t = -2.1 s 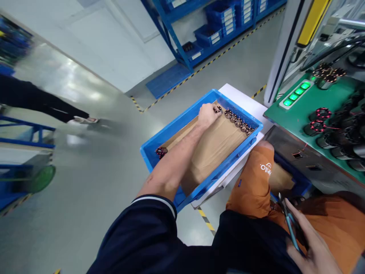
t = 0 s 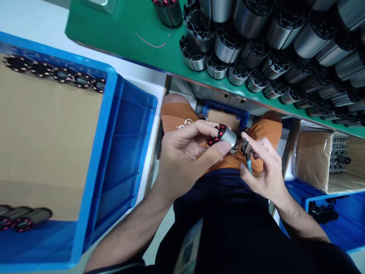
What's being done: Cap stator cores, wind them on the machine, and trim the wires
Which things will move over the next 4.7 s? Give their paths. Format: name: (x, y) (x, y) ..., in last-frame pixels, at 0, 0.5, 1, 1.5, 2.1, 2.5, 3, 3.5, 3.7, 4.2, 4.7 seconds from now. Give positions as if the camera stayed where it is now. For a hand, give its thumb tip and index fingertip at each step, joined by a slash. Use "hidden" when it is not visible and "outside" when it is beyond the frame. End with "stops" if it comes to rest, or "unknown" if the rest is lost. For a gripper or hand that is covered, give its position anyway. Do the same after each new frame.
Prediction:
blue-handled wire cutters: (248, 155) (242, 156) (237, 137) (226, 138) (226, 148) (243, 155) (240, 158) (243, 160) (245, 158) (239, 154) (242, 148)
red-wound stator: (224, 137) (225, 139) (98, 151) (34, 224) (49, 221) stops
red-wound stator: (168, 11) (168, 11) (168, 11) (168, 11) (168, 11) outside (201, 145) (209, 149) (211, 148) (218, 128) (218, 128)
left hand: (231, 145)/(222, 145) (232, 142)/(224, 147) (88, 158)/(103, 157) (65, 208)/(61, 222) (106, 36)/outside (162, 14)/(159, 18) (226, 147)/(206, 151) (231, 153)/(215, 155) (230, 151)/(216, 156) (229, 132)/(219, 135) (234, 128)/(225, 132)
right hand: (241, 162)/(236, 134) (237, 159)/(232, 138) (231, 151)/(237, 121) (225, 149)/(222, 123) (228, 160)/(222, 131) (242, 165)/(237, 148) (240, 171)/(223, 141) (244, 172)/(225, 143) (243, 167)/(225, 146) (236, 156)/(229, 131) (234, 152)/(227, 129)

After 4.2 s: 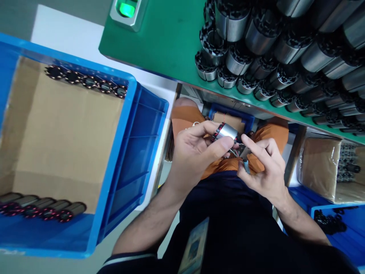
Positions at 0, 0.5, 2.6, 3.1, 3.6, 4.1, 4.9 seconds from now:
black plastic end cap: hidden hidden hidden hidden hidden (333, 207) outside
left hand: (237, 139)/(227, 141) (242, 135)/(232, 137) (243, 190)/(246, 197) (296, 191)/(295, 193) (309, 174)/(308, 174) unknown

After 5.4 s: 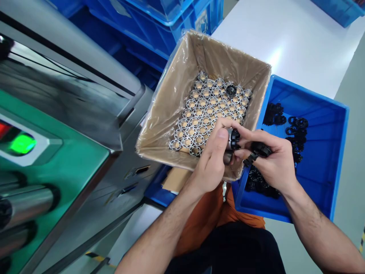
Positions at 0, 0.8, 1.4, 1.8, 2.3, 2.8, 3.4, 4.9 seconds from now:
steel stator core: (230, 139) (210, 139) (222, 138) (231, 141) (229, 143) (209, 76) stops
steel stator core: (228, 157) (222, 156) (229, 156) (228, 159) (226, 145) (225, 133) (235, 143) (240, 136)
black plastic end cap: (236, 139) (206, 144) (214, 144) (218, 145) (223, 145) hidden hidden hidden
black plastic end cap: (260, 148) (259, 148) (251, 134) (239, 141) (241, 145) hidden hidden hidden
black plastic end cap: (251, 158) (272, 156) (270, 156) (255, 161) (262, 164) (253, 155) (243, 145) hidden
black plastic end cap: hidden hidden hidden hidden hidden hidden (248, 160) (252, 150)
left hand: (225, 124)/(240, 135) (236, 133)/(231, 139) (239, 126)/(240, 134) (226, 124)/(241, 132) (250, 147)/(248, 134) (238, 137)/(229, 115) (232, 127)/(249, 136) (246, 125)/(249, 127)
right hand: (230, 152)/(233, 134) (259, 135)/(253, 140) (245, 146)/(249, 136) (233, 155)/(238, 133) (236, 154)/(241, 145) (260, 181)/(250, 177) (245, 155)/(245, 139) (253, 146)/(256, 145)

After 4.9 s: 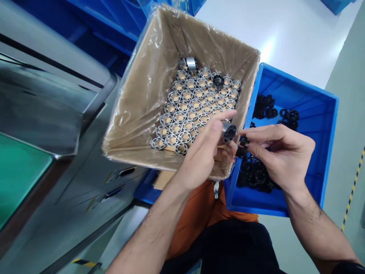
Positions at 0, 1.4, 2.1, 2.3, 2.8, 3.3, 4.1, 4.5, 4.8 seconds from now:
steel stator core: (228, 132) (205, 85) stops
steel stator core: hidden (208, 141) (211, 133) (210, 108) (223, 138) (224, 141) (225, 145) (195, 134) (196, 134)
steel stator core: hidden hidden (210, 148) (211, 127) (217, 159) (218, 159) (220, 164) (209, 150) (210, 151)
black plastic end cap: (242, 145) (205, 84) stops
black plastic end cap: hidden hidden hidden (256, 151) (239, 141) (228, 142) (231, 145) (189, 140) (191, 142)
black plastic end cap: hidden hidden hidden hidden (266, 132) (243, 147) (244, 150) (247, 135) (240, 147)
black plastic end cap: hidden hidden hidden hidden (269, 153) (256, 156) (240, 160) (257, 155) (255, 158)
left hand: (230, 119)/(237, 121) (206, 146)/(208, 142) (213, 145)/(207, 140) (219, 125)/(207, 118) (223, 117)/(235, 124) (215, 122)/(243, 121) (218, 130)/(241, 119) (204, 110)/(215, 133) (213, 112)/(217, 123)
right hand: (241, 142)/(242, 141) (241, 160)/(237, 151) (242, 163)/(236, 159) (254, 153)/(245, 149) (239, 139)/(254, 128) (233, 138)/(229, 142) (239, 140)/(228, 141) (234, 140)/(229, 127) (233, 140)/(234, 118)

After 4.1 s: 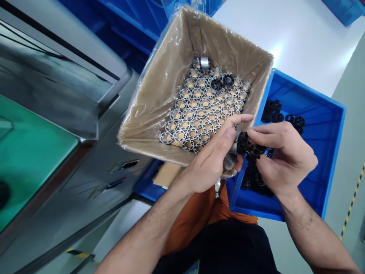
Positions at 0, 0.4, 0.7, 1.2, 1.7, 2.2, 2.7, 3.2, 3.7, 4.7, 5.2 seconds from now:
steel stator core: (236, 142) (209, 129) (209, 130) (234, 138) (237, 140) (239, 120) (241, 103) stops
steel stator core: (230, 161) (222, 146) (223, 147) (229, 154) (231, 156) (229, 143) (227, 131) (229, 136) (231, 138) (234, 124) (240, 138)
black plastic end cap: (243, 142) (205, 134) (206, 136) hidden hidden hidden hidden hidden hidden hidden hidden
black plastic end cap: (256, 148) (259, 134) (251, 145) (243, 139) (244, 141) (240, 119) (238, 106) stops
black plastic end cap: (252, 158) (269, 153) (267, 156) (264, 153) (259, 154) (274, 143) (274, 143) (244, 155) (245, 153) (258, 145) (247, 139)
black plastic end cap: hidden hidden hidden hidden hidden hidden (268, 132) (237, 136) (237, 138) hidden hidden
left hand: (233, 127)/(252, 119) (223, 106)/(227, 130) (231, 109)/(230, 121) (229, 121)/(245, 130) (237, 129)/(251, 127) (237, 106)/(215, 57) (224, 96)/(242, 128) (226, 110)/(244, 121) (224, 115)/(249, 125) (236, 106)/(239, 118) (238, 125)/(249, 125)
right hand: (250, 139)/(243, 138) (246, 138)/(244, 124) (246, 138)/(249, 116) (249, 135)/(243, 135) (247, 136)/(243, 142) (265, 142)/(263, 137) (264, 144)/(265, 131) (236, 150)/(230, 127) (239, 150)/(235, 136) (249, 143)/(261, 135) (249, 135)/(243, 138)

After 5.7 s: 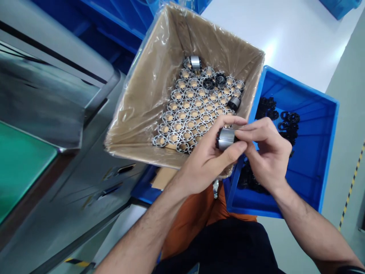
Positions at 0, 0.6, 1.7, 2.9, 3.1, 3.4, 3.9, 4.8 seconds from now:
steel stator core: (226, 139) hidden (189, 123) stops
steel stator core: hidden (199, 136) (214, 123) (216, 140) (224, 137) (229, 138) (224, 137) (228, 140)
steel stator core: hidden hidden (214, 141) (219, 153) (220, 156) (222, 158) (221, 155) (223, 158)
black plastic end cap: hidden hidden (267, 131) (245, 142) (241, 139) (235, 140) (231, 138) (234, 139)
handful of black plastic end caps: hidden hidden (275, 139) (265, 148) (268, 146) (260, 148) (256, 144) (256, 144)
left hand: (247, 138)/(243, 127) (203, 144)/(203, 139) (216, 137)/(209, 129) (255, 143)/(234, 143) (228, 118)/(237, 135) (224, 121)/(244, 129) (219, 114)/(241, 125) (227, 124)/(242, 124)
right hand: (240, 131)/(234, 132) (256, 137)/(254, 126) (265, 135)/(261, 126) (233, 152)/(232, 137) (231, 153)/(236, 134) (225, 159)/(230, 139) (224, 153)/(230, 136) (223, 157)/(234, 134)

